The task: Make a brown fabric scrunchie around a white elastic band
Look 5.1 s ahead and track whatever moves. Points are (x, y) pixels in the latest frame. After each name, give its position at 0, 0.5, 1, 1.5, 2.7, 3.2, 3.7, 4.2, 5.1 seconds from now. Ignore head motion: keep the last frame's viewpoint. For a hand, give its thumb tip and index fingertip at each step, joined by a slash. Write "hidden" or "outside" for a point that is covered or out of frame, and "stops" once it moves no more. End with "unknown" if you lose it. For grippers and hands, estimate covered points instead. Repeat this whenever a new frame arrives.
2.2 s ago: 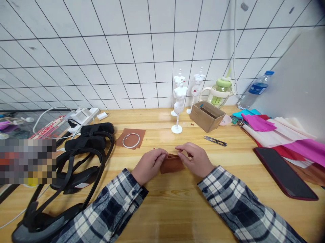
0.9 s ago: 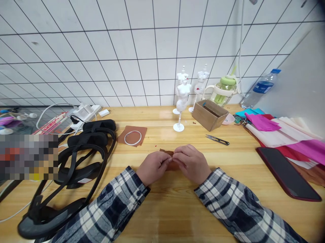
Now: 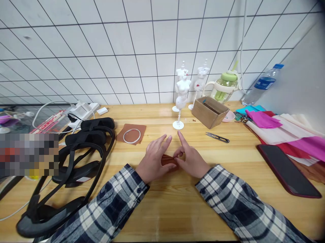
brown pleated fabric piece: (169, 161) (170, 165) (170, 167) (165, 170) (164, 166) (165, 169) (164, 167) (167, 167) (169, 161)
left hand: (174, 166)/(170, 136) (170, 162)/(171, 136) (169, 162)/(174, 139) (168, 159)/(162, 136) (168, 158)/(165, 136) (169, 163)/(168, 139) (166, 160)/(169, 139) (167, 159)/(170, 139) (161, 155)/(170, 142)
right hand: (178, 158)/(179, 131) (176, 161)/(177, 133) (177, 163)/(174, 135) (176, 159)/(170, 154) (175, 163)/(165, 159) (174, 157)/(169, 152) (178, 157)/(174, 155) (176, 157)/(173, 158) (179, 157)/(175, 154)

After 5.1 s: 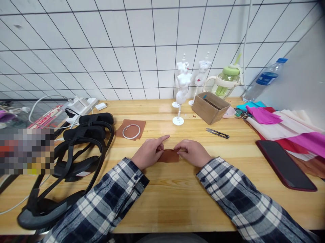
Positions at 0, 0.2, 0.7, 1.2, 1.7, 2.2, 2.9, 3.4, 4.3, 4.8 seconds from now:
brown pleated fabric piece: (169, 156) (169, 156) (170, 157) (170, 157) (168, 147) (171, 151) (170, 150) stops
left hand: (161, 151)/(170, 137) (159, 152)/(171, 140) (156, 153)/(170, 143) (160, 146)/(163, 131) (167, 155)/(165, 130) (165, 155)/(173, 135) (163, 153)/(168, 133) (162, 150)/(166, 134) (161, 148)/(165, 136) (161, 148)/(161, 127)

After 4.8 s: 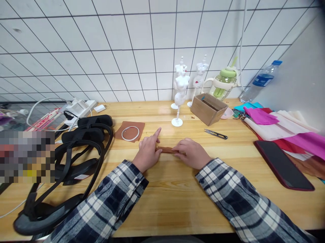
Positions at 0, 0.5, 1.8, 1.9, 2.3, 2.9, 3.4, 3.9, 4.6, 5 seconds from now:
brown pleated fabric piece: (168, 150) (170, 151) (170, 157) (171, 156) (170, 155) (172, 155) (173, 156) (169, 149) (169, 149) (167, 150)
left hand: (160, 149)/(160, 128) (164, 153)/(170, 137) (163, 155)/(167, 133) (163, 155)/(168, 133) (162, 153)/(171, 140) (162, 155)/(173, 150) (162, 161)/(175, 154) (157, 148)/(165, 135) (158, 148)/(162, 132) (157, 140)/(158, 132)
right hand: (175, 153)/(173, 151) (178, 151)/(176, 153) (176, 155)/(174, 154) (177, 156)/(173, 154) (179, 154)/(177, 154) (183, 155)/(177, 157) (182, 155)/(175, 157) (180, 151)/(178, 150) (180, 152)/(176, 153) (179, 149)/(175, 149)

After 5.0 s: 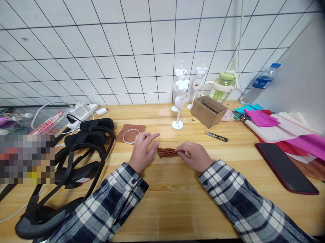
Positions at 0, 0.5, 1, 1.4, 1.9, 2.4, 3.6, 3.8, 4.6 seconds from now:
left hand: (158, 143)/(159, 135) (170, 157)/(174, 145) (177, 172)/(179, 144) (168, 153)/(168, 144) (173, 161)/(171, 167) (163, 153)/(177, 149) (170, 155)/(171, 144) (170, 155)/(171, 145) (170, 158)/(173, 141)
right hand: (180, 152)/(176, 152) (173, 156)/(169, 147) (174, 151)/(174, 150) (176, 153)/(176, 155) (174, 164)/(176, 167) (180, 147)/(193, 124) (181, 150)/(195, 124) (180, 152)/(185, 127) (174, 158)/(182, 131)

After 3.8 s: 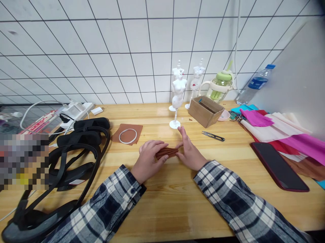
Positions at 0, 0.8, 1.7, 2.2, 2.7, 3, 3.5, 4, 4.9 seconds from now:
brown pleated fabric piece: (168, 153) (163, 159) (164, 165) (165, 155) stops
left hand: (167, 156)/(168, 145) (167, 159)/(170, 141) (172, 172)/(175, 151) (168, 154)/(162, 139) (168, 155)/(163, 138) (170, 156)/(164, 138) (170, 157)/(164, 137) (168, 156)/(164, 139) (162, 156)/(165, 142)
right hand: (177, 152)/(182, 127) (171, 158)/(179, 131) (176, 152)/(188, 132) (170, 154)/(185, 127) (171, 154)/(182, 127) (171, 153)/(181, 127) (169, 155)/(184, 127) (172, 155)/(178, 130) (183, 135)/(182, 129)

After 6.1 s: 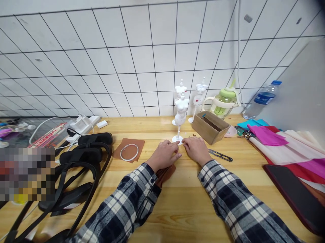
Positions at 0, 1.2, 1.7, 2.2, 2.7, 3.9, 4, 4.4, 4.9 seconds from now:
left hand: (181, 155)/(178, 154) (180, 153)/(183, 147) (180, 153)/(183, 147) (182, 157)/(184, 151) (183, 158)/(183, 154) (179, 151)/(179, 150) (178, 150)/(178, 149) stops
right hand: (184, 144)/(183, 143) (187, 147)/(183, 148) (190, 150)/(184, 144) (195, 153)/(190, 133) (193, 151)/(188, 136) (197, 145)/(194, 138) (197, 146)/(194, 138) (192, 151)/(184, 149) (193, 151)/(186, 149)

